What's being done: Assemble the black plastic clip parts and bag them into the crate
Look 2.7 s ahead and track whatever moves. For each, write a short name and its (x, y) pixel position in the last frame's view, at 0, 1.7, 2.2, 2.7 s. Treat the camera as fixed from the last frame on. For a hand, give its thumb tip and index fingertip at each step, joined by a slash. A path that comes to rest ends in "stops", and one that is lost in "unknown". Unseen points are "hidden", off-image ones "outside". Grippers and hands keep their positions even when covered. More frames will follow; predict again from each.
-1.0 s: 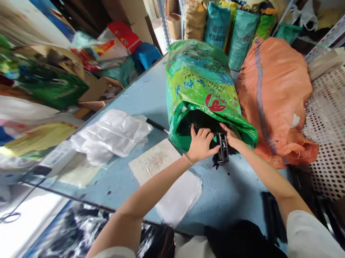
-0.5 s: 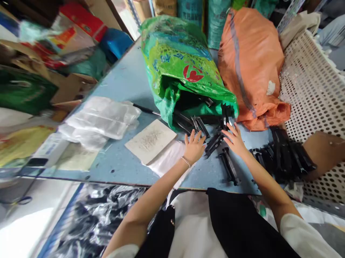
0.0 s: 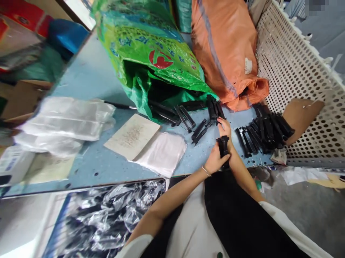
black plastic clip: (223, 149) (205, 157) hidden hidden
left hand: (229, 156)/(218, 139) (205, 145)/(207, 152) unknown
right hand: (221, 123)/(217, 119) (202, 171)/(212, 170) (202, 160)/(207, 169) (200, 158)/(206, 168)

